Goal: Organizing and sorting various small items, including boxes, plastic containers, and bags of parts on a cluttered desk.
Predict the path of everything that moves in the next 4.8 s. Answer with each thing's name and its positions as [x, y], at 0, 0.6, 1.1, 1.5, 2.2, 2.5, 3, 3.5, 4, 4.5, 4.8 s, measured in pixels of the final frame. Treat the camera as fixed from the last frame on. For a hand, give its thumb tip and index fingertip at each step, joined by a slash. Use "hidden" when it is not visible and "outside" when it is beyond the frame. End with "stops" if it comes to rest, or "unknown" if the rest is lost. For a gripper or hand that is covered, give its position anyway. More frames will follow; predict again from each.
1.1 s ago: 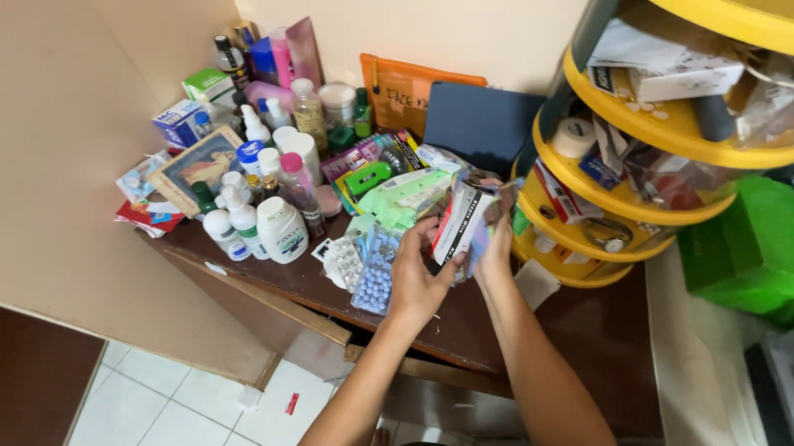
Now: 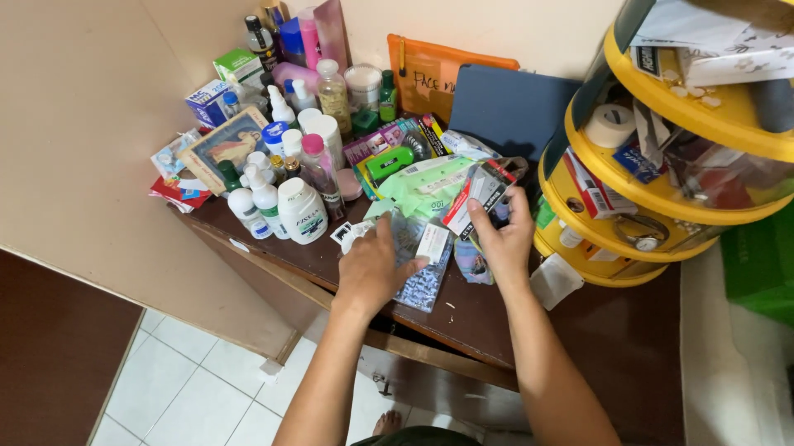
clear plastic box of blue pins and clips: [422, 266] [430, 260] [390, 215] [400, 206] [411, 222] [433, 222] [426, 202] [529, 243] outside outside outside
red, black and white packet: [478, 198] [460, 231] [475, 188] [445, 152] stops
plaid cloth: [474, 258] [440, 198] [477, 259] [477, 259] [414, 166] [489, 189] [490, 270] [462, 245] stops
left hand: [422, 268]/[384, 222] [428, 231]/[408, 218] [369, 204]/[351, 202] [366, 190]/[359, 194] [403, 199]/[397, 192] [397, 186]/[392, 188] [380, 183]/[387, 187] [485, 223]/[471, 213] [688, 288]/[679, 278] outside outside
right hand: [466, 201]/[489, 194] [479, 228]/[495, 203] [469, 165]/[473, 166] [460, 165]/[482, 137] [409, 205]/[398, 173] [472, 164]/[453, 152] [474, 238]/[479, 214] [567, 275]/[617, 227] outside outside outside

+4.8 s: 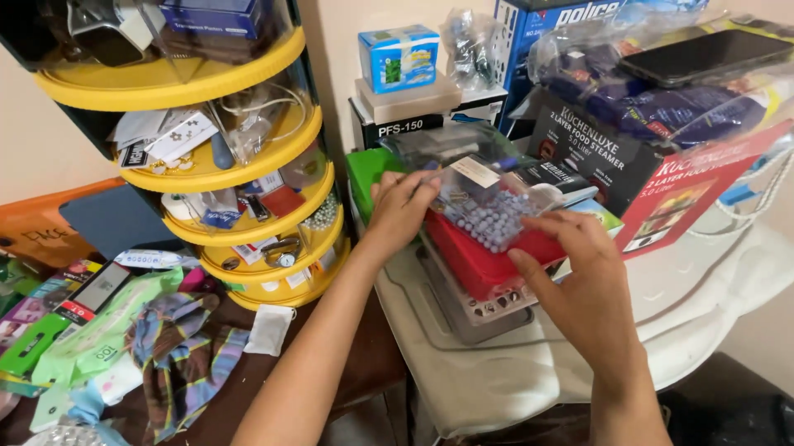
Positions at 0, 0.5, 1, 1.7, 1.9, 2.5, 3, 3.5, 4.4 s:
clear plastic box of blue pins and clips: [484, 203] [487, 203] [485, 200] [484, 200] [482, 203] [426, 107] [407, 98] [411, 91] [403, 83]
left hand: [431, 182]/[438, 173] [440, 176]/[442, 175] [457, 203]/[436, 176] [433, 229]/[417, 203] [425, 187]/[412, 165] [388, 110]/[381, 107] [401, 120]/[386, 104] [409, 113]/[400, 96] [398, 98]/[386, 88]
right hand: [515, 255]/[525, 220] [519, 235]/[520, 217] [518, 231]/[518, 213] [506, 240]/[533, 196] [466, 250]/[514, 182] [449, 110]/[438, 74] [407, 61]/[414, 24] [427, 27]/[438, 20] unknown

